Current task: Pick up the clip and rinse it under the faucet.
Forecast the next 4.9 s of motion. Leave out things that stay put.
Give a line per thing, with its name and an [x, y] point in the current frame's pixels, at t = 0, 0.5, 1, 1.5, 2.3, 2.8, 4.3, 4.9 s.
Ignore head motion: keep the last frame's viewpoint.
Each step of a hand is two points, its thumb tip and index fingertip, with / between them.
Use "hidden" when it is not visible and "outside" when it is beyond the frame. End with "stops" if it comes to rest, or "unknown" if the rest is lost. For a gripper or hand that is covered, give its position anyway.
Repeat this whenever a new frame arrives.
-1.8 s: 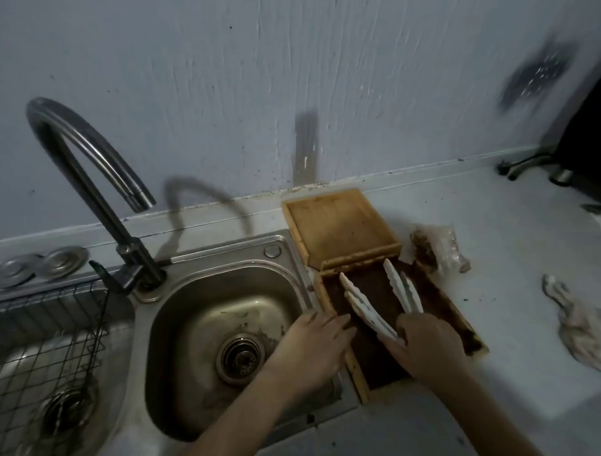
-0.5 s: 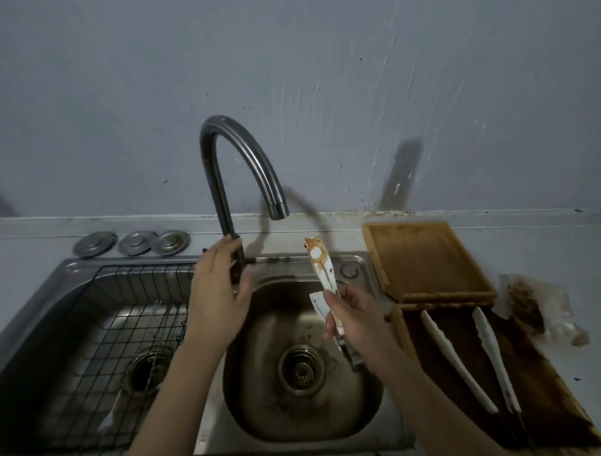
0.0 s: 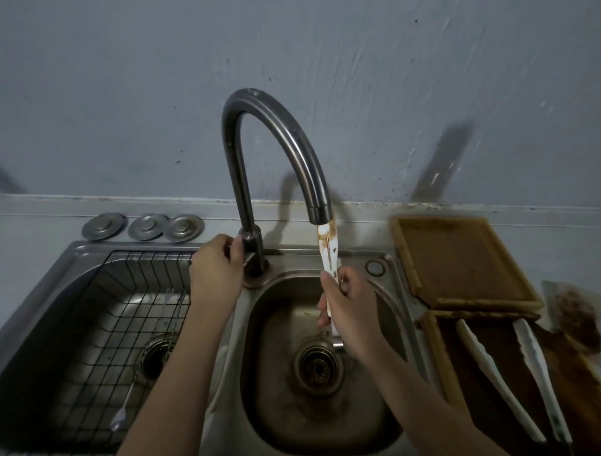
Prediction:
white plastic tongs: [331, 268] [322, 263] [324, 263] [319, 258] [312, 278] [312, 285] [266, 324] [278, 308]
metal faucet lever: [230, 253] [226, 258] [222, 265] [226, 267] stops
left hand: [237, 235]/[233, 241] [225, 248]/[226, 250] [219, 256]/[224, 261] [310, 311]/[309, 298] [282, 316]/[288, 330] [275, 324]/[279, 335] [233, 314]/[237, 344] [236, 307]/[239, 338]
right hand: [322, 275]/[324, 285] [314, 270]/[317, 281] [317, 269]/[316, 278] [308, 269]/[307, 276] [295, 293]/[293, 290] [298, 290]/[292, 294] [289, 338]/[271, 291] [322, 331]/[305, 317]

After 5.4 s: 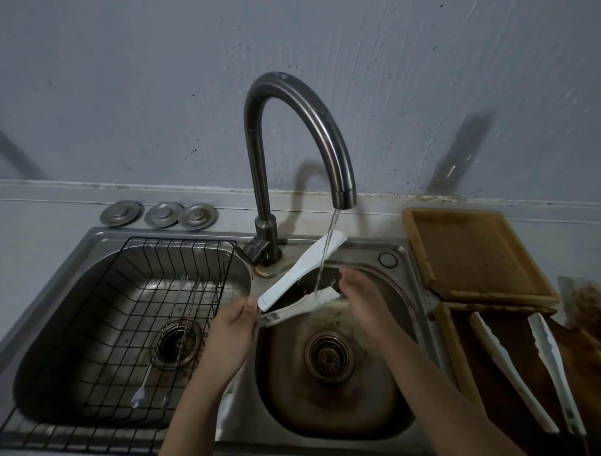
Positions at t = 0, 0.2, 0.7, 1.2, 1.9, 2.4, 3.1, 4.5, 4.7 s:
white plastic tongs: [296, 285] [301, 298] [305, 280] [307, 288] [285, 299] [288, 297] [309, 249] [334, 296] [333, 294]
left hand: [253, 295]/[255, 322] [265, 307]/[266, 333] [278, 331]/[280, 312] [255, 336]/[262, 322] [262, 326]/[275, 326] [268, 325]/[276, 318] [292, 299]/[301, 286] [296, 264]/[321, 280] [317, 280]/[325, 282]
right hand: [340, 281]/[335, 268] [340, 260]/[324, 264] [341, 282]/[345, 266] [324, 286]/[336, 267] [326, 265]/[322, 272] [324, 262]/[323, 263] [305, 265]/[306, 252] [363, 293]/[365, 328] [357, 289]/[362, 325]

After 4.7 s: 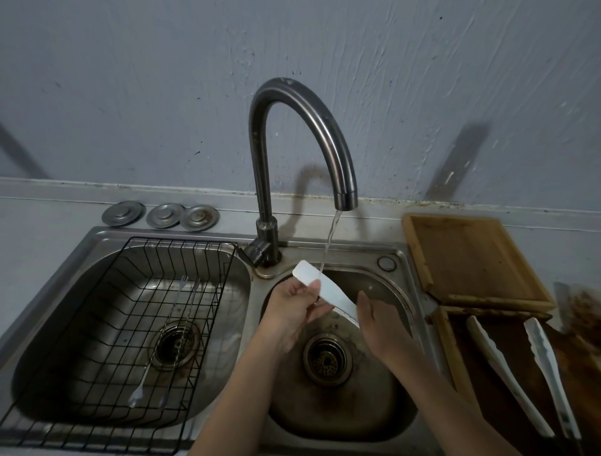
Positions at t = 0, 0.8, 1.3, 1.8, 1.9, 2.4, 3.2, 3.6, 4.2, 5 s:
white plastic tongs: [332, 295] [343, 288] [350, 294] [338, 294] [337, 299] [314, 284] [312, 295] [294, 273] [304, 278] [297, 279]
left hand: [317, 281]/[325, 283] [316, 286]/[302, 257] [319, 282]/[320, 269] [294, 241]/[318, 247] [315, 248]/[323, 241] [268, 284]/[276, 276] [305, 321]/[314, 318] [244, 270]/[244, 278] [255, 265]/[252, 277] [253, 260]/[245, 283]
right hand: [357, 291]/[361, 327] [356, 322]/[365, 298] [370, 328]/[380, 313] [363, 334]/[361, 314] [350, 336]/[349, 315] [360, 273]/[357, 261] [319, 254]/[314, 233] [329, 264]/[354, 227] [356, 241]/[351, 258] [322, 270]/[340, 268]

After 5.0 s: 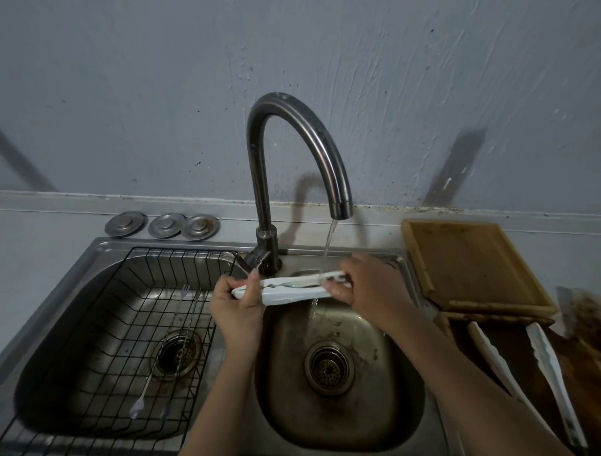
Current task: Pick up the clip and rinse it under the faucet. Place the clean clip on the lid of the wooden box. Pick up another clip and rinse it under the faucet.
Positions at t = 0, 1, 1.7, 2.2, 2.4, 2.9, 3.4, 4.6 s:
white plastic tongs: [296, 288] [317, 250] [327, 344] [407, 282] [460, 258] [462, 262] stops
white plastic tongs: [535, 382] [535, 382] [535, 382] [535, 382] [535, 382] [535, 382] [535, 382] [555, 370]
metal faucet lever: [245, 262] [247, 251] [247, 249] [244, 259] stops
left hand: [252, 269]/[245, 292] [247, 251]/[241, 249] [252, 258]/[241, 250] [348, 284]/[334, 285] [408, 281]/[411, 279] [416, 289]/[434, 268] [415, 299]/[438, 271] [431, 388]/[478, 376]
right hand: [321, 278]/[339, 276] [326, 262]/[316, 288] [331, 374]/[342, 354] [413, 304]/[420, 270] [457, 271]/[486, 239] [457, 274]/[488, 251] [475, 262]/[498, 239] [541, 392]/[548, 395]

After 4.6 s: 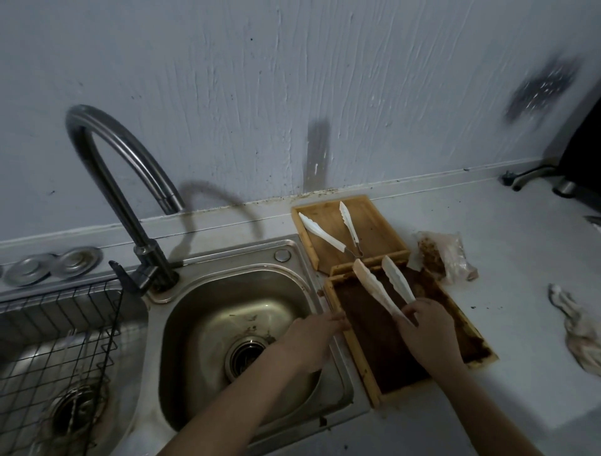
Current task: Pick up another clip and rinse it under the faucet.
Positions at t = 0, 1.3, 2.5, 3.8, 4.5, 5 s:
white plastic tongs: [391, 292] [218, 294] [199, 286] [191, 283] [204, 298] [207, 307]
left hand: [319, 341]/[354, 318] [115, 259]/[121, 263] [144, 289]/[113, 285] [225, 313]/[218, 288] [209, 294]/[236, 305] [180, 295]/[240, 317]
right hand: [395, 314]/[399, 314] [238, 298]/[234, 307] [218, 300]/[220, 317] [222, 283]/[210, 299] [225, 312]/[225, 319] [235, 311]/[240, 326]

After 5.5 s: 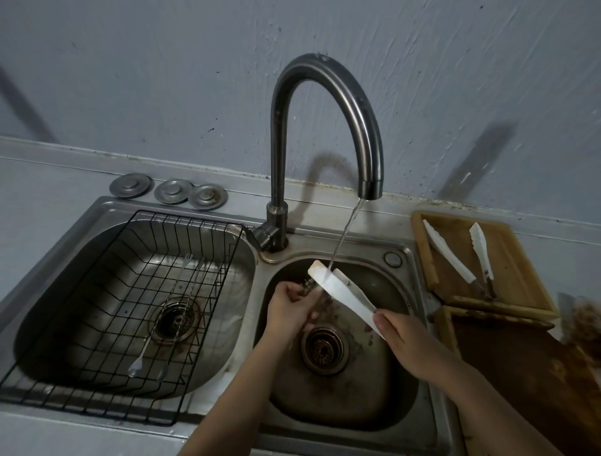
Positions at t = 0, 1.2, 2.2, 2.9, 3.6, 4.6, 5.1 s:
white plastic tongs: [351, 298] [357, 302] [363, 295] [367, 299] [343, 282] [331, 284] [341, 308]
left hand: [318, 286]/[306, 290] [315, 276]/[320, 290] [324, 273]/[325, 269] [318, 278]/[330, 281] [344, 302]/[306, 268] [345, 292]/[341, 300] [331, 286]/[335, 307]
right hand: [372, 314]/[367, 333] [378, 323]/[372, 304] [364, 325]/[379, 304] [362, 334]/[380, 315] [337, 310]/[355, 307] [348, 284]/[352, 321] [360, 310]/[370, 344]

